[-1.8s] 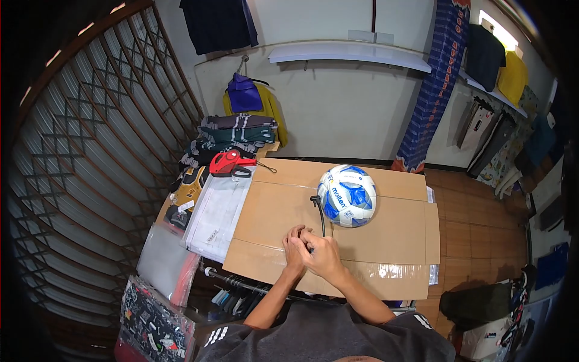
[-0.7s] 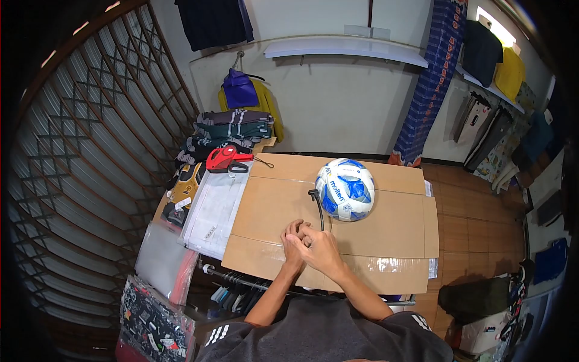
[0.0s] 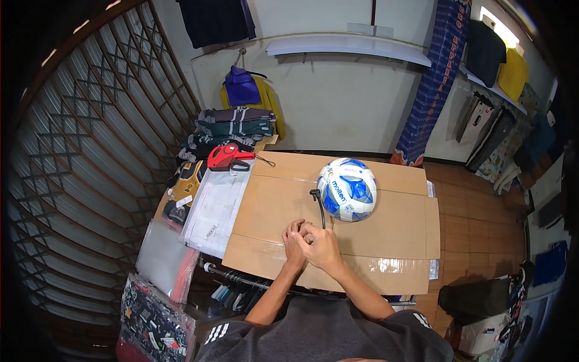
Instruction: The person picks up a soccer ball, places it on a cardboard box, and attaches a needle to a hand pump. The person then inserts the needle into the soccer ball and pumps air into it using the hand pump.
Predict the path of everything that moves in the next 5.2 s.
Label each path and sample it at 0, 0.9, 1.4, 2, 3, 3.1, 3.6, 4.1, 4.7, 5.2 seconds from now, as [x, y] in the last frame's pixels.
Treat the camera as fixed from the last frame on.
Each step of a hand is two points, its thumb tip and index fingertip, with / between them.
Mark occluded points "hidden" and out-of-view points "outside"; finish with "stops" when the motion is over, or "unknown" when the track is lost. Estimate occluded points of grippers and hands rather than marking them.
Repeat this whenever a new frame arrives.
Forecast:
black hand pump with hose: [308, 241] [313, 243] [325, 242] [327, 254] [320, 245] [319, 243] [323, 251] [317, 242] [318, 243] [321, 250]
right hand: [293, 234]/[302, 236] [296, 236]/[305, 241] [311, 228]/[315, 235] [302, 236]/[310, 240] [305, 223]/[309, 231] [304, 222]/[308, 231] [303, 231]/[308, 237] [300, 225]/[306, 232] [301, 226]/[308, 233] [304, 229]/[310, 233]

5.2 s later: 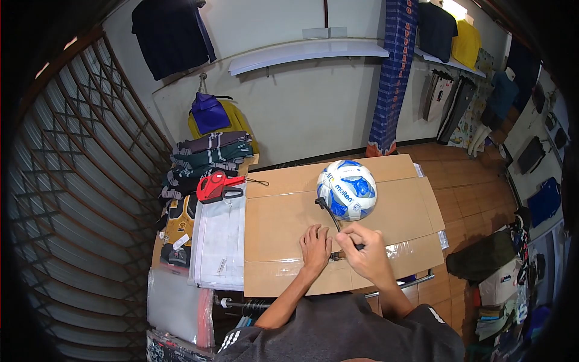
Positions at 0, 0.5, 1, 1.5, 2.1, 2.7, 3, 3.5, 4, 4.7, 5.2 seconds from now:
right hand: [338, 236]/[342, 238] [327, 233]/[332, 237] [337, 236]/[339, 240] [327, 237]/[330, 241] [328, 232]/[333, 238] [344, 238]/[348, 245] [330, 236]/[335, 242] [344, 236]/[348, 243] [332, 234]/[336, 241] [331, 235]/[336, 242] [345, 235]/[349, 242]

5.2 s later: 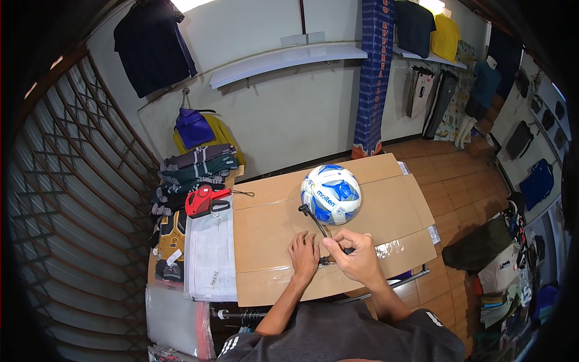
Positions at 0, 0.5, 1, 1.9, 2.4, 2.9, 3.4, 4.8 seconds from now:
right hand: [326, 240]/[331, 246] [315, 246]/[321, 251] [318, 239]/[325, 245] [317, 239]/[321, 244] [320, 247]/[324, 251] [311, 242]/[317, 247] [323, 253]/[329, 256] [314, 245]/[319, 251]

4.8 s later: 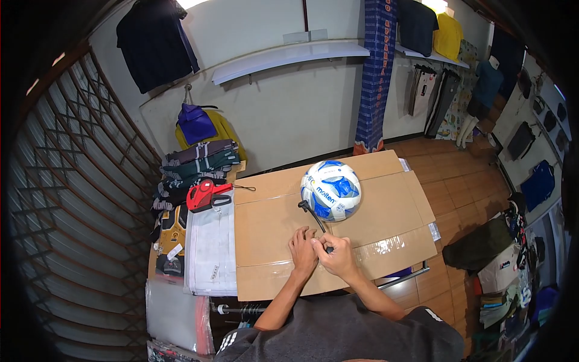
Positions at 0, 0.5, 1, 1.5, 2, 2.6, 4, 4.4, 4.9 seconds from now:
black hand pump with hose: [327, 251] [334, 250] [328, 250] [332, 251] [337, 261] [331, 250] stops
right hand: [314, 239]/[319, 245] [321, 234]/[329, 242] [313, 241]/[319, 245] [319, 236]/[325, 245] [321, 255]/[329, 259] [320, 240]/[326, 245] [313, 242]/[319, 247] [312, 244]/[319, 247] [318, 235]/[322, 241]

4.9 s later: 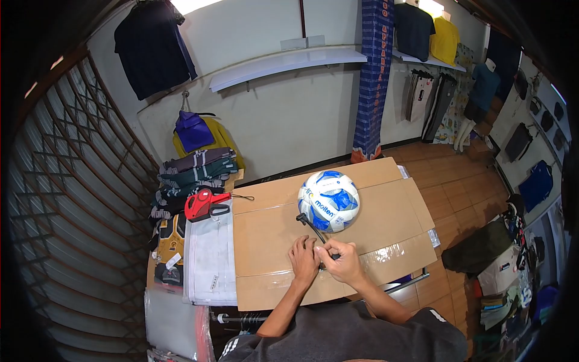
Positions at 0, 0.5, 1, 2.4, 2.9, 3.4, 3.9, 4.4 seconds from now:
right hand: [318, 247]/[322, 253] [324, 254]/[332, 260] [318, 254]/[323, 259] [321, 260]/[331, 263] [315, 257]/[323, 260] [323, 249]/[330, 252] [337, 255]/[344, 255] [321, 255]/[329, 257]

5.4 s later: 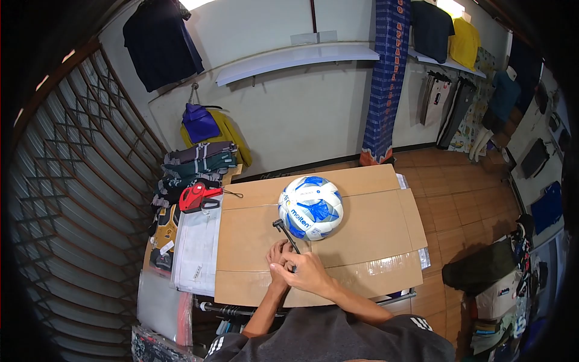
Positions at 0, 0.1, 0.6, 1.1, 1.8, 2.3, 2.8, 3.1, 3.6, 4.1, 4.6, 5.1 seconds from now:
black hand pump with hose: [292, 267] [296, 272] [302, 262] [296, 275] [296, 279] [296, 269] [294, 277] [288, 270] [297, 278] [296, 270] [293, 276] [302, 279]
right hand: [274, 267]/[283, 266] [273, 273]/[285, 271] [286, 258]/[293, 260] [272, 274]/[283, 273] [270, 287]/[285, 280] [279, 266]/[290, 268] [271, 282]/[288, 277] [270, 267]/[281, 266] [274, 279]/[287, 279] [278, 269]/[289, 270] [271, 275]/[283, 276] [278, 280]/[290, 281]

